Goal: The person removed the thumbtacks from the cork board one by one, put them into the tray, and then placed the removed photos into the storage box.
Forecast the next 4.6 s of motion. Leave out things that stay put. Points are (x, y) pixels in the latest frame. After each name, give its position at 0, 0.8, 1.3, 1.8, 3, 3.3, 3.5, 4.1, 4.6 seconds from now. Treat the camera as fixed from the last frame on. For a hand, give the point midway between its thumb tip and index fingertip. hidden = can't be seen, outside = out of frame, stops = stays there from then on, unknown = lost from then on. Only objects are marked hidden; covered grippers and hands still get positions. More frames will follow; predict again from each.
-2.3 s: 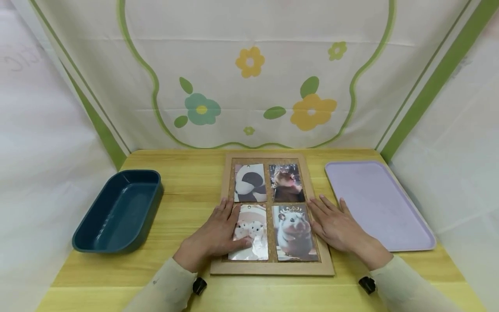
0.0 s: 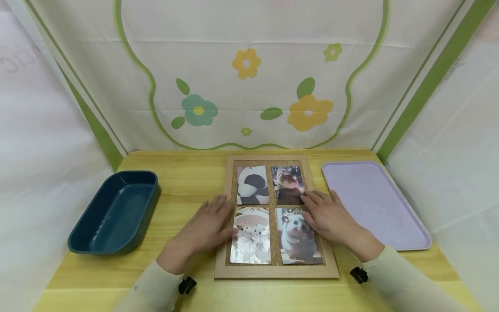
dark teal storage box: (115, 212) (115, 212) (118, 210) (147, 203) (159, 212) stops
left hand: (233, 215) (154, 209) (158, 209) (182, 206) (195, 216) (202, 209) (211, 204) (233, 182) (244, 171)
right hand: (304, 207) (220, 222) (211, 228) (217, 226) (222, 228) (229, 223) (238, 218) (265, 201) (270, 199)

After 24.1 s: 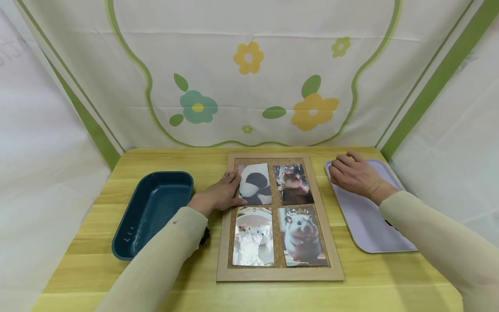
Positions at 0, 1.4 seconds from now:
right hand: (336, 169) (361, 185)

